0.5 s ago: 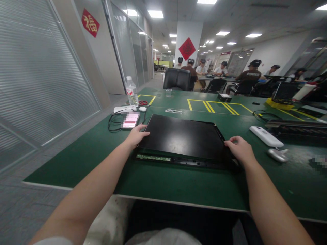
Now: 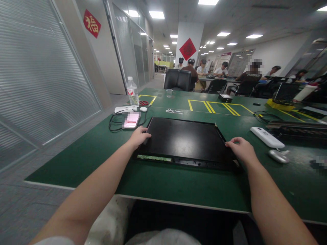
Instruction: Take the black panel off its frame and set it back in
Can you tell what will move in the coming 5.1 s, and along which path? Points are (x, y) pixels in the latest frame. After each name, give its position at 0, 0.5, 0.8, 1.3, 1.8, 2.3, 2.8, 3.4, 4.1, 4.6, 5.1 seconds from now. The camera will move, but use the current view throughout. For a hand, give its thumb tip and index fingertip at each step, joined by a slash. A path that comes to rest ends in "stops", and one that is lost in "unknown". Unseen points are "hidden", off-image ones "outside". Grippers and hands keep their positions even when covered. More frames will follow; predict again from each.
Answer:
left hand: (152, 136)/(150, 131) (151, 138)/(150, 133) (151, 138)/(150, 133) (150, 138)/(151, 135) (151, 138)/(152, 133) (149, 137)/(151, 131) (148, 136)/(147, 129) (145, 136)/(142, 137) (143, 136)/(142, 139) (144, 131)/(141, 133) (150, 131)/(142, 126)
right hand: (227, 143)/(230, 145) (227, 143)/(231, 145) (227, 143)/(231, 145) (227, 144)/(231, 146) (227, 143)/(231, 146) (228, 144)/(230, 146) (229, 143)/(229, 144) (226, 146)/(227, 145) (227, 146)/(227, 144) (230, 149)/(227, 145) (229, 149)/(228, 145)

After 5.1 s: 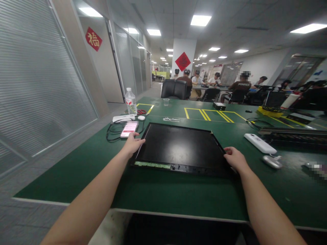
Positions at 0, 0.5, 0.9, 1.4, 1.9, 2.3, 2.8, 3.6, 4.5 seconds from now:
left hand: (147, 140)/(139, 135) (145, 141)/(142, 136) (145, 140)/(143, 135) (148, 138)/(143, 135) (148, 139)/(144, 133) (149, 136)/(148, 133) stops

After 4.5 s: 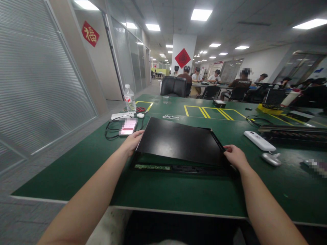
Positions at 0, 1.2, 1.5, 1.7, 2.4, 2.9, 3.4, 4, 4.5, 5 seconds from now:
black flat panel: (180, 141) (181, 137) (182, 135) (183, 134) (185, 133) (187, 134) (198, 135) (236, 133) (241, 134) (245, 136)
left hand: (150, 133)/(148, 132) (148, 134)/(151, 125) (149, 134)/(151, 123) (149, 134)/(151, 123) (145, 132)/(148, 122) (143, 131)/(147, 126) (149, 133)/(149, 133) (152, 138)/(150, 135) (154, 140)/(151, 137) (155, 141)/(152, 138)
right hand: (225, 153)/(223, 149) (224, 151)/(223, 147) (224, 147)/(222, 147) (224, 146)/(222, 147) (227, 141)/(224, 140) (238, 136)/(224, 138) (241, 138)/(229, 135) (251, 144)/(252, 140) unknown

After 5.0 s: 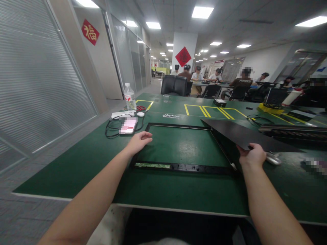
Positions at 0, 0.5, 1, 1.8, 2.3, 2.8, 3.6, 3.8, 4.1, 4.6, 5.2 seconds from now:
black flat panel: (245, 135) (245, 134) (246, 133) (237, 132) (238, 133) (237, 132) (210, 118) (198, 120) (184, 125) (177, 128) (175, 130)
left hand: (155, 140)/(152, 137) (154, 141)/(152, 138) (153, 141)/(152, 138) (154, 141)/(153, 138) (154, 141)/(153, 138) (154, 141)/(153, 138) (143, 128)/(146, 128) (138, 124)/(147, 124) (134, 123)/(138, 122) (131, 126)/(135, 121) (135, 133)/(144, 118)
right hand: (247, 145)/(257, 143) (249, 143)/(260, 146) (251, 142)/(257, 141) (238, 140)/(246, 143) (237, 143)/(244, 144) (241, 143)/(250, 142) (244, 141)/(246, 132) (242, 141)/(242, 130) (235, 142)/(230, 132) (223, 146)/(217, 142) (225, 145)/(221, 141)

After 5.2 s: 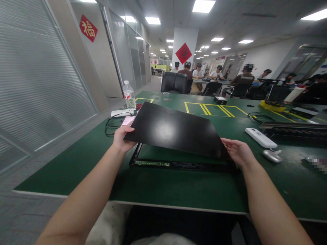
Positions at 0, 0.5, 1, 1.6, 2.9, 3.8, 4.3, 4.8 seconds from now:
black flat panel: (175, 128) (173, 130) (175, 132) (178, 136) (179, 138) stops
left hand: (133, 130)/(143, 116) (132, 126)/(140, 117) (135, 131)/(142, 117) (140, 137)/(146, 123) (147, 134)/(144, 125) (149, 135)/(146, 126) stops

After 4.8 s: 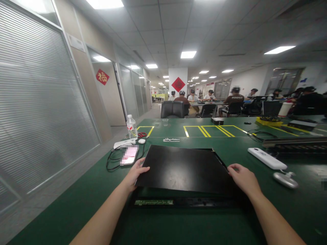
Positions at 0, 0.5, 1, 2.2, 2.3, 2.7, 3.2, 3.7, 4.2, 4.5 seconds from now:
left hand: (151, 168)/(148, 158) (152, 169)/(148, 159) (152, 170)/(148, 159) (150, 166)/(148, 160) (149, 165)/(148, 160) (149, 164)/(148, 159) (150, 171)/(150, 169) (149, 173)/(148, 169) (149, 174)/(149, 170) (154, 179)/(154, 170)

